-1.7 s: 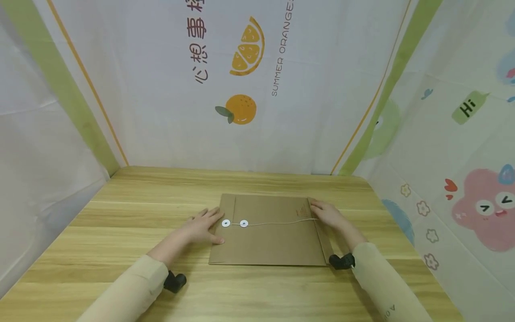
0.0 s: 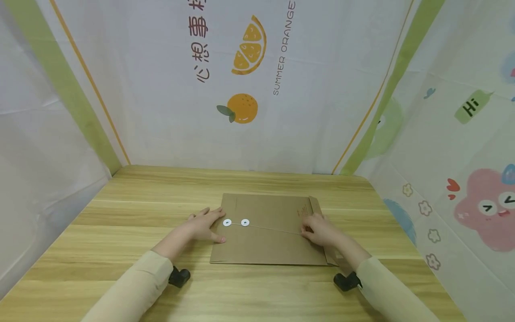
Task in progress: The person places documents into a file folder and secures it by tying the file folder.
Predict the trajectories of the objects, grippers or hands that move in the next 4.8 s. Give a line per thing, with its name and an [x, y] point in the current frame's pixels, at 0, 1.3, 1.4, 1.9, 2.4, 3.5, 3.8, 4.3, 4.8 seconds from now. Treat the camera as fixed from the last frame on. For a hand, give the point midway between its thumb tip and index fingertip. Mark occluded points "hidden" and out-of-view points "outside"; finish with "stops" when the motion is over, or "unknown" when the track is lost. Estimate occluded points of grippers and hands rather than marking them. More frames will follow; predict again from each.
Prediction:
thin white folder string: [273, 229] [270, 218] [270, 217] [267, 211] [263, 213] [248, 201] [244, 201] [240, 205] [233, 209]
right hand: [300, 236] [294, 213] [294, 210] [285, 199] [271, 196] [243, 176] [234, 174] [228, 179] [218, 188]

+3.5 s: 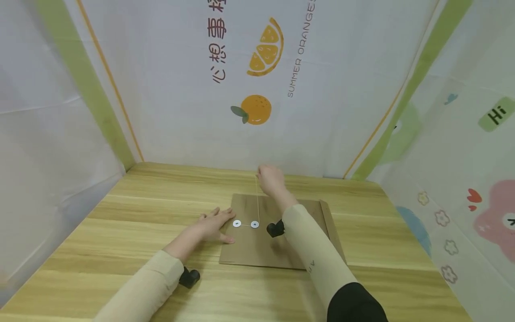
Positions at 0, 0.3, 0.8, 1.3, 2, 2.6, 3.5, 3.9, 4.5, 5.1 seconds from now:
thin white folder string: [258, 202] [254, 202] [251, 206] [243, 210] stops
right hand: [254, 177] [246, 175] [240, 179] [229, 188] [226, 197] [230, 194] [245, 209] stops

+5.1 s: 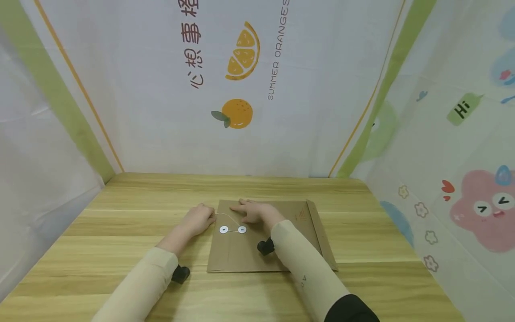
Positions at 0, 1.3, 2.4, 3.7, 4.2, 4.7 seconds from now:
thin white folder string: [229, 216] [222, 226] [222, 234] [231, 242] [237, 249] [241, 254]
left hand: [210, 221] [202, 228] [210, 251] [244, 274] [244, 274] [219, 239]
right hand: [231, 215] [231, 214] [231, 214] [232, 215] [233, 215] [246, 226]

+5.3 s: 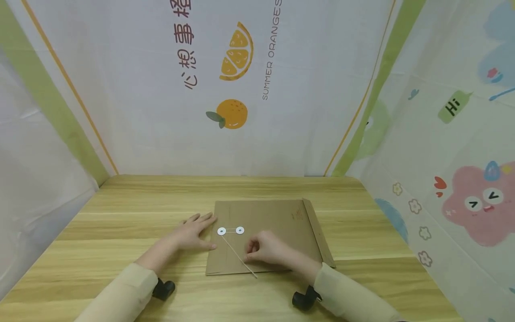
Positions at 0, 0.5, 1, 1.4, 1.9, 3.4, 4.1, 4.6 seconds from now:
thin white folder string: [237, 254] [237, 251] [238, 246] [241, 240] [248, 233] [234, 228] [235, 224] [234, 223]
right hand: [242, 260] [242, 265] [252, 258] [258, 248] [258, 231] [221, 221] [221, 215] [226, 212]

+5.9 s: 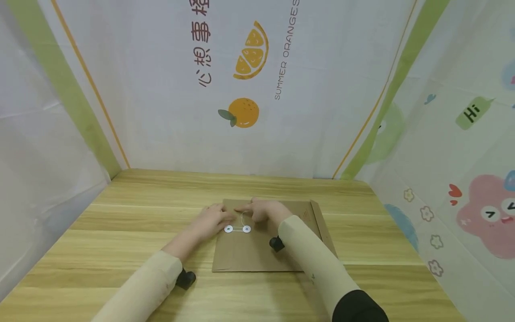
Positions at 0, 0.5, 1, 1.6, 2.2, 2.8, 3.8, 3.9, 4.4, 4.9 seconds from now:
thin white folder string: [242, 222] [242, 223] [242, 225] [241, 226] [237, 227] [235, 226] [233, 227] [233, 227] [237, 229] hidden
left hand: [229, 222] [236, 226] [230, 225] [232, 225] [223, 227] [225, 225] [218, 226] [217, 228] [221, 237] unknown

